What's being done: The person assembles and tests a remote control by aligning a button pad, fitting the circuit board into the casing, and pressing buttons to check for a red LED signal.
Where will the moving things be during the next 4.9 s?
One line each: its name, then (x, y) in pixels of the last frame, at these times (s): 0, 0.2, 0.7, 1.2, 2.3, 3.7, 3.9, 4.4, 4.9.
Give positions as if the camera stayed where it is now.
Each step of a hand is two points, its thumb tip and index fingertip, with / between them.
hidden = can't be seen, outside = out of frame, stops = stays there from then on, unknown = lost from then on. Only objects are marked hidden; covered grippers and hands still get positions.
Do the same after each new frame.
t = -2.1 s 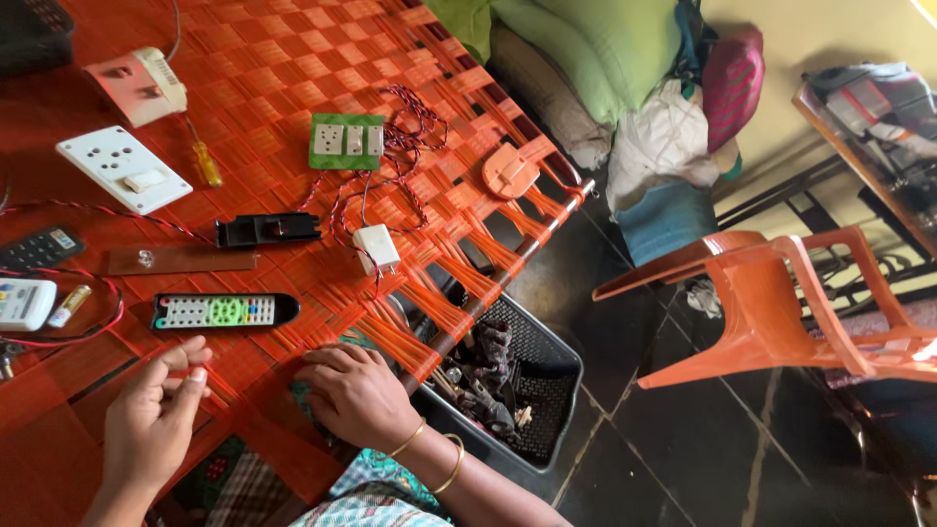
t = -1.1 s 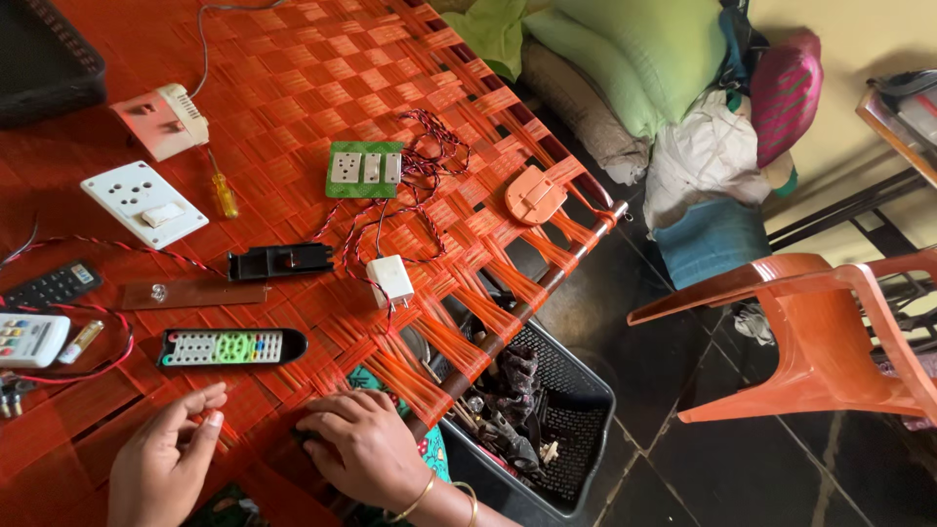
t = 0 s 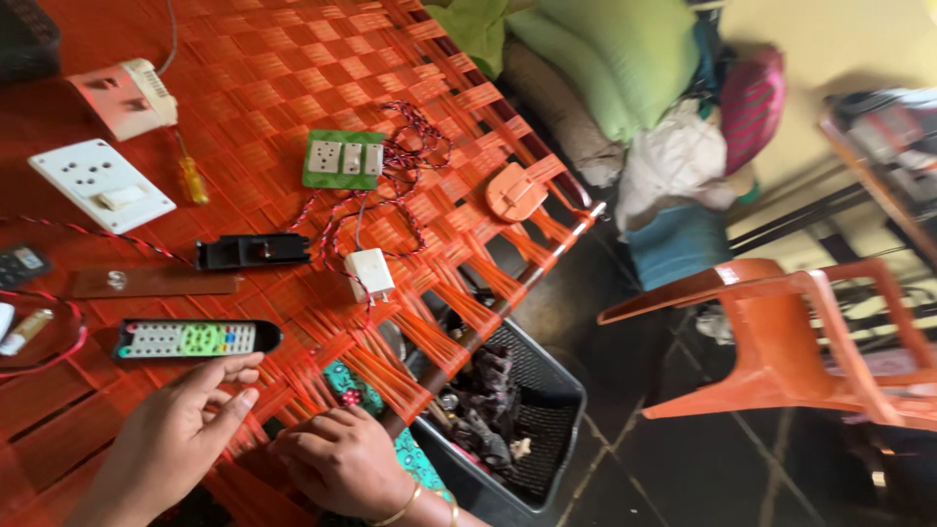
remote front shell with green and white button pad: (198, 340) (198, 340) (198, 340) (198, 340) (178, 356) (185, 337) stops
left hand: (255, 391)/(249, 354) (204, 404)/(193, 365) (64, 440)/outside outside outside outside (56, 421)/(37, 379) (74, 427)/(49, 384) outside
right hand: (287, 460)/(276, 448) (269, 487)/(258, 472) (114, 490)/(97, 480) outside (229, 370)/(222, 326) (231, 450)/(238, 377) (227, 479)/(230, 399) (206, 480)/(205, 384) (197, 482)/(196, 386)

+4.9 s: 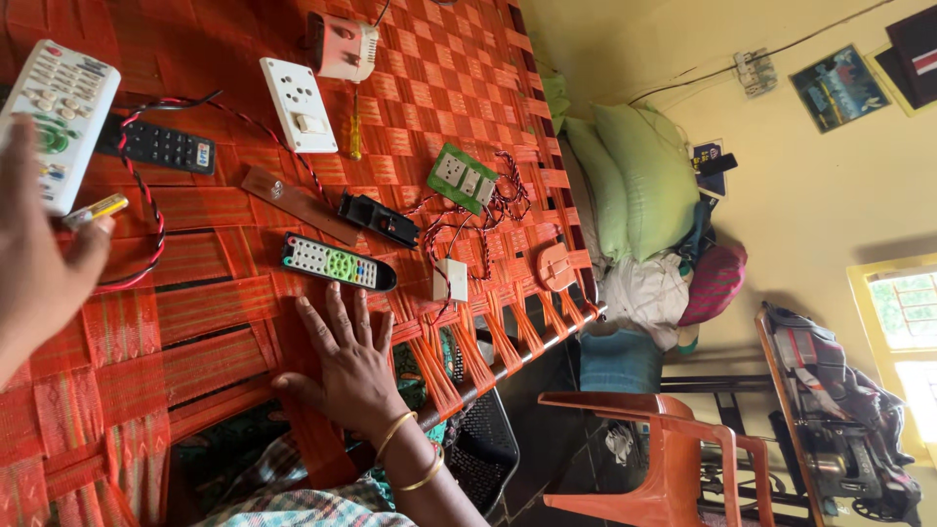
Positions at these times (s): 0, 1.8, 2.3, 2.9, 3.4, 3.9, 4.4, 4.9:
black remote back casing: (379, 221) (379, 221) (379, 221) (379, 221) (379, 221) (367, 195) (474, 201) (493, 204)
black plastic electrical part with plug: hidden hidden hidden (25, 138) (32, 144) (23, 163) (76, 201) (76, 201)
right hand: (274, 383)/(306, 297) (267, 374)/(293, 296) (272, 377)/(298, 297) (283, 384)/(304, 313) (332, 334)/(342, 267) (370, 221)/(388, 177) (479, 214)/(466, 189) (494, 213)/(485, 192)

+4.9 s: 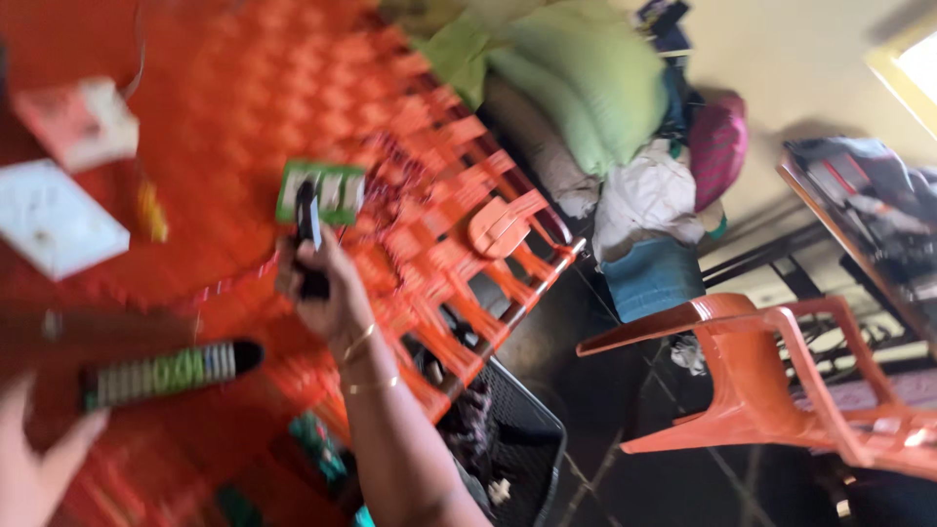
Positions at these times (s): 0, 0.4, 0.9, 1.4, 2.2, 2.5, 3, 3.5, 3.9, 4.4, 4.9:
remote front shell with green and white button pad: (171, 375) (199, 358) (135, 395) (118, 395) (192, 403) (189, 402) (186, 400) (185, 398) (196, 392) (182, 415) (124, 481)
black remote back casing: (309, 239) (248, 265) (186, 372) (191, 368) (280, 275) (276, 277) (279, 278) (290, 272) (244, 292) (206, 304) (295, 277)
left hand: (152, 354)/(134, 315) (160, 394)/(101, 353) (140, 415)/(98, 373) (141, 415)/(87, 374) (163, 447)/(154, 388) (172, 440)/(153, 394) (173, 437)/(148, 392) (174, 428)/(154, 390) (175, 420)/(154, 386) (161, 423)/(139, 388) (117, 487)/(97, 453)
right hand: (306, 250)/(298, 230) (241, 273)/(236, 242) (199, 399)/(174, 349) (195, 402)/(170, 350) (295, 255)/(261, 263) (294, 256)/(257, 270) (295, 263)/(266, 267) (314, 252)/(281, 257) (250, 297)/(232, 283) (201, 322)/(189, 292) (293, 283)/(286, 266)

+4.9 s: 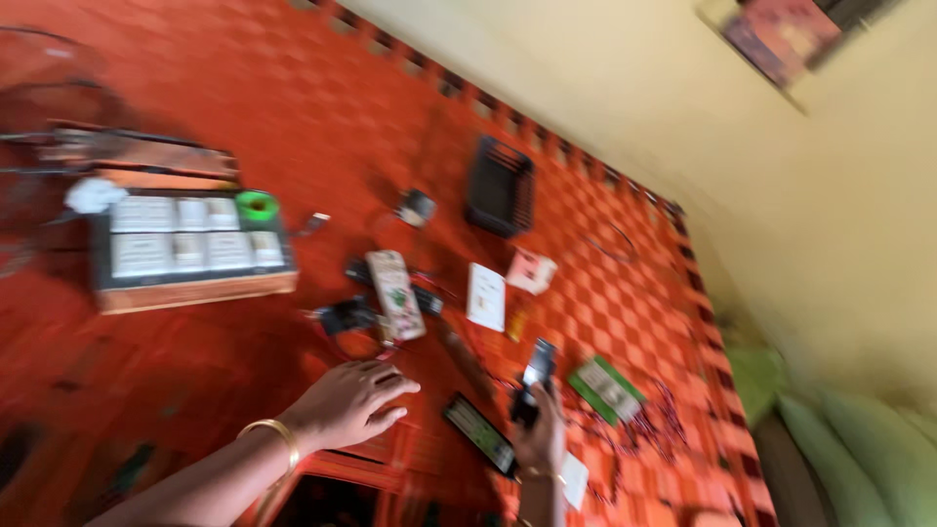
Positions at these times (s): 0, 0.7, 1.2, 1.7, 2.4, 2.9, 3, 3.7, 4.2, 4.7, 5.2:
remote front shell with green and white button pad: (482, 435) (482, 435) (482, 435) (482, 435) (445, 390) (426, 340) (426, 345) (416, 340) (426, 343) (440, 343) (425, 341)
black remote back casing: (534, 382) (534, 358) (535, 360) (502, 363) (468, 356) (506, 372) (500, 369) (424, 364) stops
left hand: (403, 409)/(409, 383) (290, 327)/(267, 279) (418, 430)/(434, 363) (392, 405)/(399, 371) (420, 433)/(421, 388) (400, 356)/(401, 341) (403, 361)/(402, 341) (407, 381)/(412, 346) stops
right hand: (535, 384)/(537, 371) (545, 362)/(539, 352) (543, 364)/(543, 350) (497, 367)/(504, 352) (464, 370)/(477, 368) (531, 365)/(509, 354) (526, 363)/(500, 349) (415, 395)/(431, 349) (420, 414)/(434, 354) (428, 408)/(444, 354) (429, 405)/(442, 356)

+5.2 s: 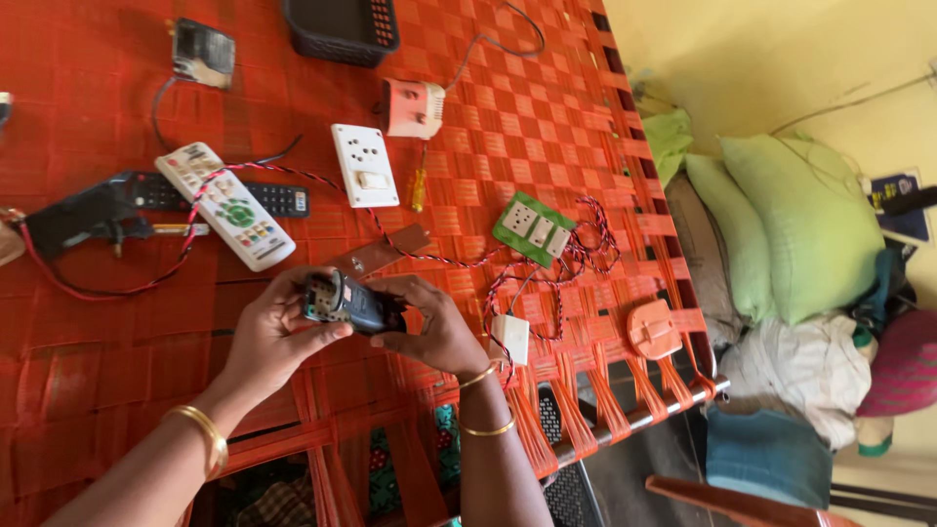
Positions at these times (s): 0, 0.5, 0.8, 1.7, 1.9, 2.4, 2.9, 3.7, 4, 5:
remote front shell with green and white button pad: (325, 303) (330, 311) (336, 314) (329, 301) (327, 302) (329, 308) (325, 308) (334, 300) (346, 300) (313, 296)
black remote back casing: (362, 303) (360, 311) (360, 311) (337, 297) (334, 298) (334, 298) (330, 296) hidden hidden hidden
left hand: (343, 330)/(333, 283) (347, 336)/(336, 279) (350, 338)/(338, 278) (308, 288)/(289, 262) (312, 293)/(283, 255) (292, 286)/(293, 270) (286, 280)/(290, 266) (258, 265)/(292, 260) (275, 268)/(299, 268) (256, 289)/(265, 273)
right hand: (373, 346)/(373, 285) (366, 355)/(362, 290) (366, 358)/(360, 294) (341, 341)/(349, 274) (342, 336)/(348, 279) (352, 335)/(345, 299) (352, 325)/(346, 307) (380, 303)/(348, 296) (390, 299)/(358, 296) (356, 286)/(341, 285)

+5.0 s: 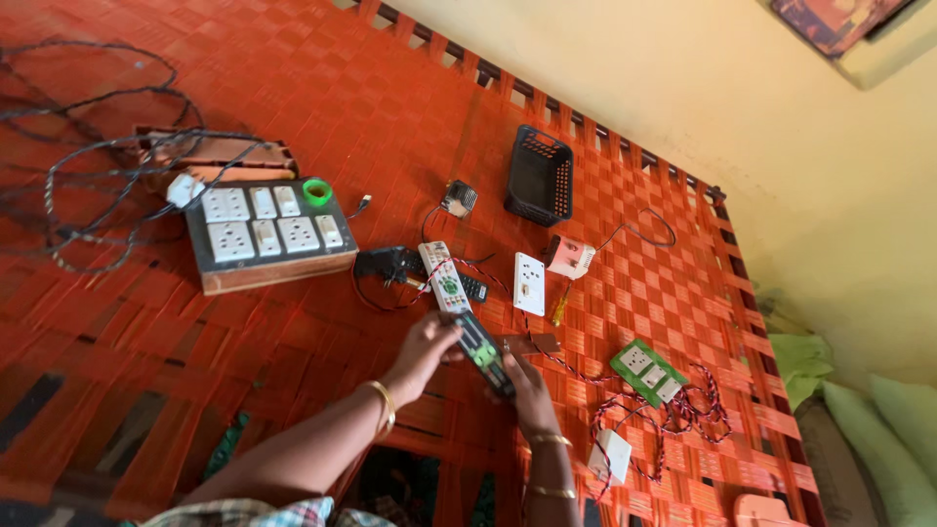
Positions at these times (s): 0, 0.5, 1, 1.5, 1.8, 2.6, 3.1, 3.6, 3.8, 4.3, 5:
remote front shell with green and white button pad: (482, 353) (379, 333) (384, 337) (385, 340) (384, 346) (379, 345) (383, 355) (378, 360) (380, 359) (386, 349) (391, 352)
left hand: (459, 330)/(463, 326) (343, 313)/(349, 312) (352, 323)/(359, 316) (359, 321)/(363, 314) (351, 325)/(357, 317) (354, 331)/(359, 318) (358, 329)/(362, 324) (354, 337)/(358, 326) (355, 336)/(361, 324) (372, 340)/(369, 311) (356, 313)/(367, 317)
right hand: (510, 356)/(495, 357) (406, 342)/(402, 344) (414, 345)/(408, 350) (410, 350)/(406, 357) (399, 365)/(405, 364) (404, 361)/(407, 359) (405, 365)/(408, 367) (396, 375)/(402, 372) (394, 377)/(401, 372) (413, 359)/(411, 363) (421, 353)/(411, 355)

